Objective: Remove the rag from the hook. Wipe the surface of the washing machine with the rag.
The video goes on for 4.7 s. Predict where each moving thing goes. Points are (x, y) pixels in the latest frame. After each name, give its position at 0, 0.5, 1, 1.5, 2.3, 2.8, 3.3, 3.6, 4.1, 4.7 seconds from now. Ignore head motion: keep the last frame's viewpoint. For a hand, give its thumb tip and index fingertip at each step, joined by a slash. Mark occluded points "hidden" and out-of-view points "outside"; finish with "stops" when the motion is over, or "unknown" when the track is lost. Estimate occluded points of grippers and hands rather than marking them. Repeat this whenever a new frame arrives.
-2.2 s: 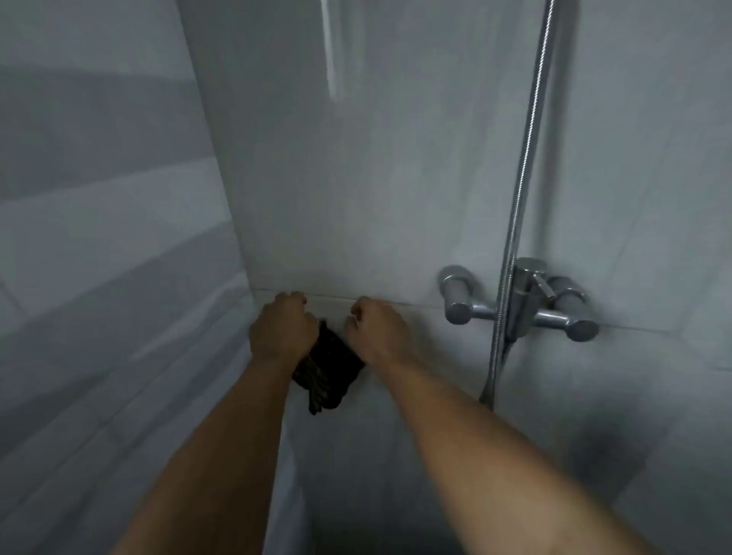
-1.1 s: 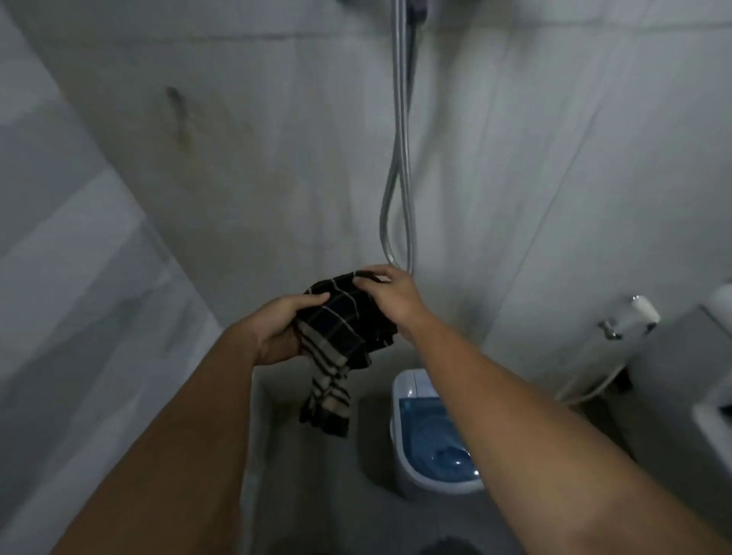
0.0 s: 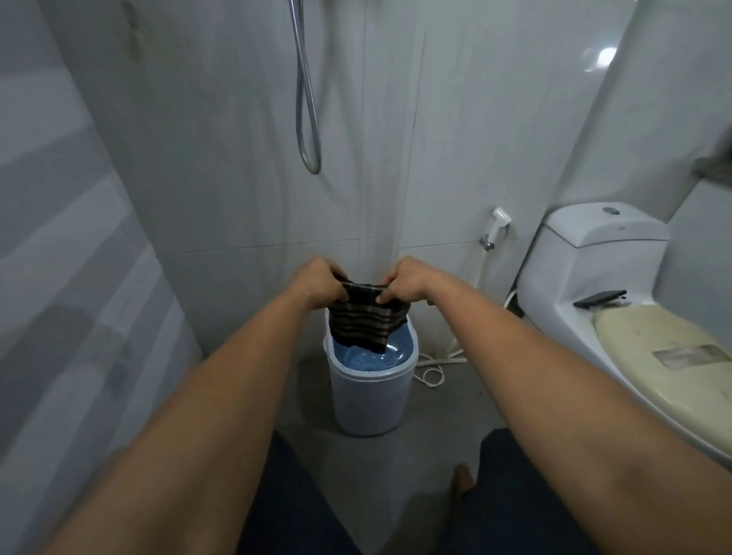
dark plaid rag: (366, 316) (396, 287) (391, 307) (370, 313) (327, 299) (326, 301) (337, 289) (338, 300) (344, 301) (345, 300)
left hand: (345, 298)/(348, 282) (387, 306)/(374, 228) (382, 305)/(373, 303) (353, 318)/(345, 307) (325, 345)/(331, 341) stops
right hand: (378, 300)/(380, 293) (399, 266)/(389, 273) (388, 314)/(389, 311) (373, 312)/(373, 312) (343, 315)/(335, 304) (344, 318)/(330, 304) (345, 298)/(336, 284) (354, 314)/(341, 301) (357, 316)/(348, 300) (351, 314)/(346, 301)

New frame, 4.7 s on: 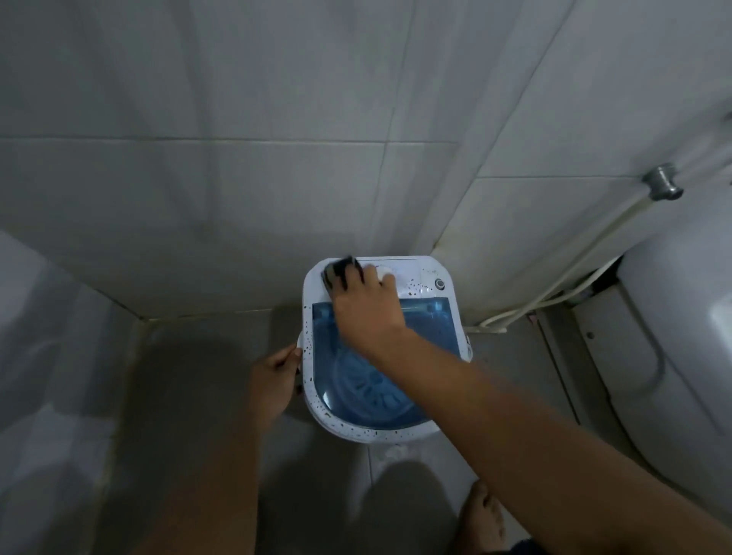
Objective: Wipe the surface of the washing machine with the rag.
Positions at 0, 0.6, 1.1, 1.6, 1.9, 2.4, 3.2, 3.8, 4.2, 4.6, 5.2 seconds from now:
dark plaid rag: (343, 272) (416, 278) (433, 262) (422, 249) (407, 292) (441, 280) (469, 423) (454, 442) (433, 452) (415, 439) (413, 437)
right hand: (352, 306)/(345, 274) (437, 316)/(416, 276) (444, 297)/(435, 266) (430, 285)/(421, 263) (418, 326)/(407, 288) (455, 293)/(443, 262) (477, 420)/(477, 383) (454, 447)/(461, 414) (445, 468)/(451, 429) (412, 457)/(415, 425) (414, 462)/(413, 427)

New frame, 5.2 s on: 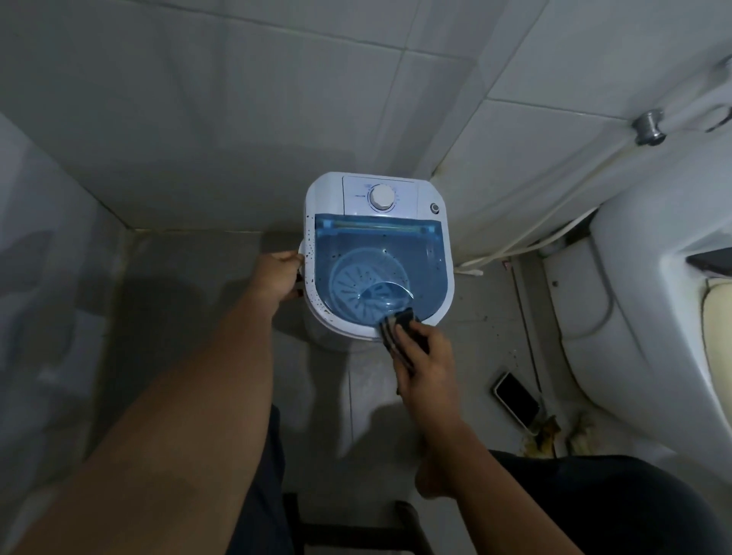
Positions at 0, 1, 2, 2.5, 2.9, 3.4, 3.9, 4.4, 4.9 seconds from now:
dark plaid rag: (399, 333) (304, 220) (323, 227) (383, 221) (433, 220) (427, 250) (361, 319) (384, 337) (417, 325)
left hand: (301, 258)/(308, 257) (256, 219)/(307, 260) (281, 236)/(307, 261) (302, 268)/(305, 261) stops
right hand: (398, 354)/(400, 324) (312, 224)/(299, 204) (338, 248)/(322, 223) (383, 239)/(376, 213) (436, 230)/(434, 211) (437, 262)/(433, 239) (367, 337)/(359, 309) (387, 353)/(387, 323) (422, 335)/(427, 307)

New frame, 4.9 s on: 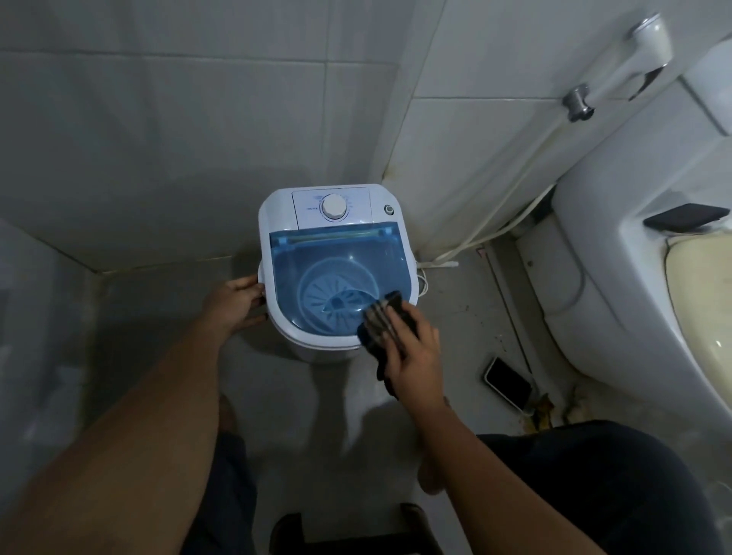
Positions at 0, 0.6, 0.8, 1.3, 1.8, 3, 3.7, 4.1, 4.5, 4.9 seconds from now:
dark plaid rag: (383, 327) (391, 229) (310, 253) (279, 191) (258, 211) (378, 260) (307, 353) (315, 338) (276, 234) (282, 363)
left hand: (267, 287)/(269, 279) (264, 285)/(269, 278) (264, 284)/(270, 279) (262, 287)/(270, 274) (228, 259)/(270, 280) (265, 287)/(268, 288) (265, 286)/(268, 285) (266, 286)/(268, 287) (236, 256)/(267, 285) (206, 263)/(248, 288)
right hand: (391, 337)/(391, 308) (399, 219)/(398, 208) (319, 265)/(314, 242) (291, 204)/(285, 180) (274, 229)/(259, 210) (390, 272)/(384, 246) (319, 378)/(297, 350) (331, 352)/(308, 324) (292, 243)/(274, 221) (299, 384)/(281, 381)

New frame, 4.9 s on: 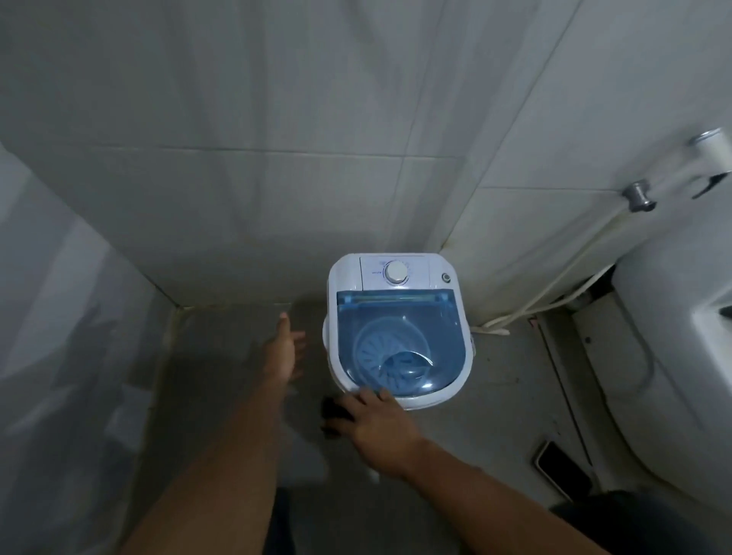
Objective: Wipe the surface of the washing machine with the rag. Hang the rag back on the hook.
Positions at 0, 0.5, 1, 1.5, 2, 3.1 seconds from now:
dark plaid rag: (335, 415) (438, 409) (620, 283) hidden hidden outside
left hand: (283, 314)/(312, 339) (427, 357)/(424, 356) outside unknown
right hand: (350, 440)/(332, 433) (425, 404)/(430, 345) unknown

